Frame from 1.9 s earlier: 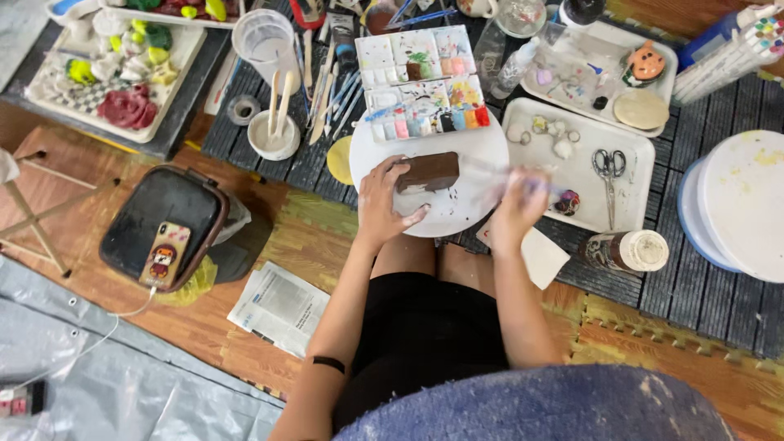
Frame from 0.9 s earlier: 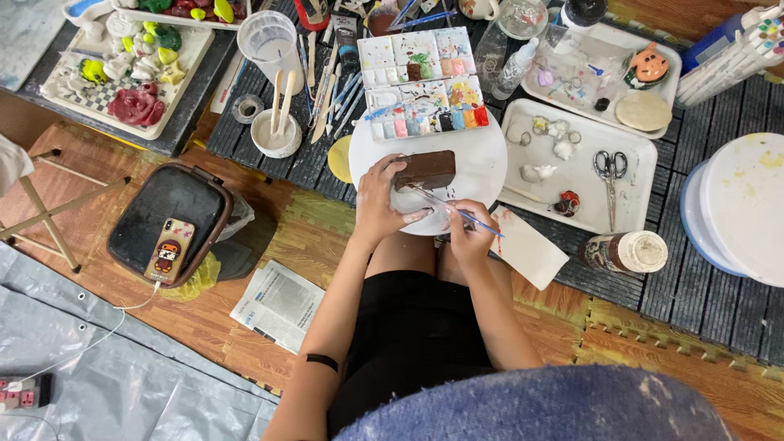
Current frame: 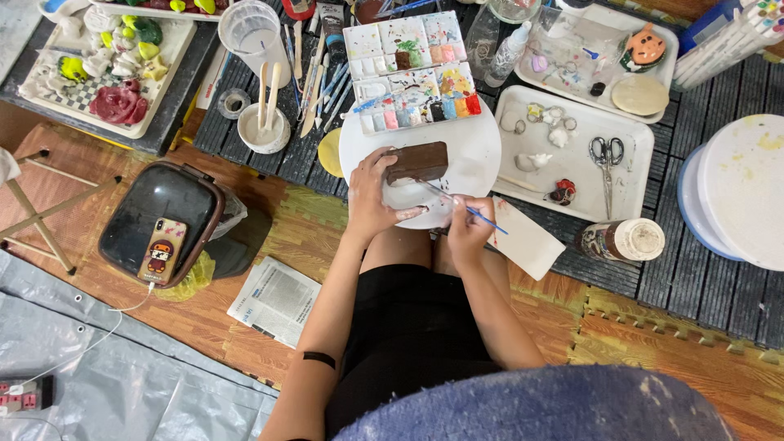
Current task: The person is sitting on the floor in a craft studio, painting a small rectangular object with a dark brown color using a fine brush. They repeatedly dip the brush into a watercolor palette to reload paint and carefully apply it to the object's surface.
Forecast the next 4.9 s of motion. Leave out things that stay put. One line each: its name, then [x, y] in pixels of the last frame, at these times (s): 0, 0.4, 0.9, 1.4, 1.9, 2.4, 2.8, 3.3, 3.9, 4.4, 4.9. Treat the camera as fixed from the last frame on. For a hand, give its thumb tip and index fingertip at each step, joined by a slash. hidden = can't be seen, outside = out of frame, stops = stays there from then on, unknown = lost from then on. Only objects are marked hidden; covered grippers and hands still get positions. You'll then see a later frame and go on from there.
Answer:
fine paintbrush with blue handle: [463, 206] [449, 206] [452, 205] [464, 200] [508, 133] [439, 64] [441, 67] [528, 153] [450, 218] [468, 218] [478, 218]
right hand: [458, 200]/[464, 205] [446, 204]/[454, 207] [443, 202]/[453, 205] [451, 196]/[459, 199] [493, 126]/[497, 123] [430, 60]/[438, 58] [431, 66]/[439, 63] [519, 144]/[522, 145] [441, 216]/[447, 213] [455, 210]/[458, 207] [466, 205]/[468, 203]

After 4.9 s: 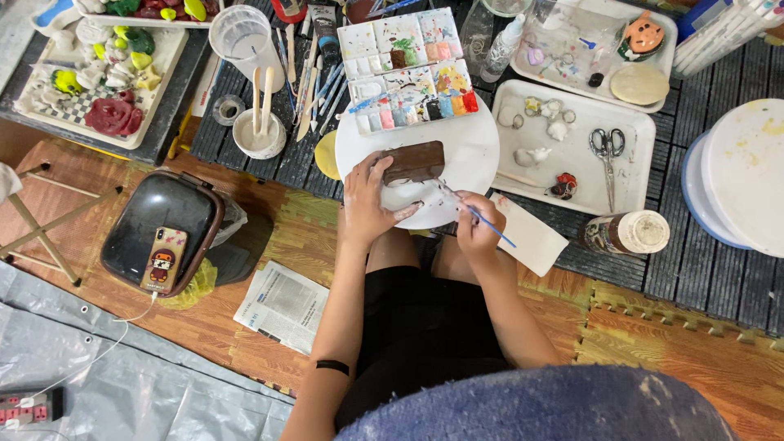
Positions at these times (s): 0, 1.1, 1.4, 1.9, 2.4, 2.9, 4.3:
fine paintbrush with blue handle: [474, 213] [458, 193] [462, 200] [451, 200] [450, 203] [459, 199] [451, 196]
right hand: [461, 201]/[463, 198] [443, 189]/[448, 185] [449, 192]/[448, 188] [439, 193]/[439, 191] [439, 199]/[442, 194] [445, 193]/[446, 190] [441, 188]/[442, 188]

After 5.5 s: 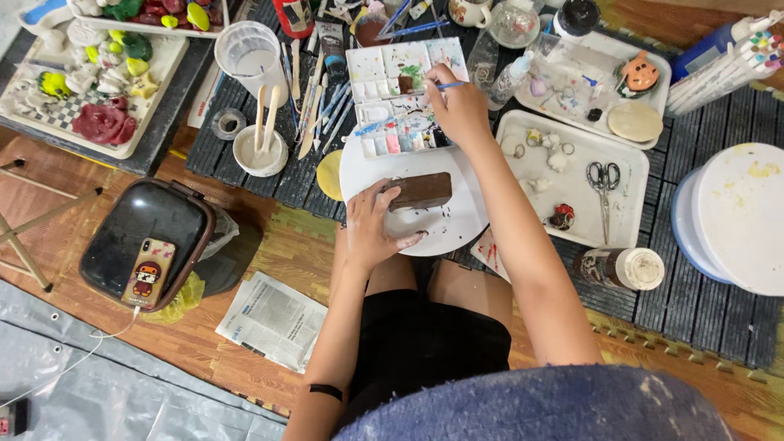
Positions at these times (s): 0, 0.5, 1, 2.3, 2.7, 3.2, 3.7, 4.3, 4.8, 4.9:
fine paintbrush with blue handle: [437, 86] [535, 158] [436, 241] [454, 240] [457, 235] [464, 235] [465, 235] [452, 237] stops
right hand: [430, 85]/[431, 81] [519, 150]/[520, 141] [425, 236]/[432, 235] [434, 224]/[442, 224] [436, 222]/[444, 221] [451, 226]/[456, 225] [451, 224]/[456, 224] [443, 231]/[447, 231] [446, 232]/[448, 232] [438, 230]/[440, 228]

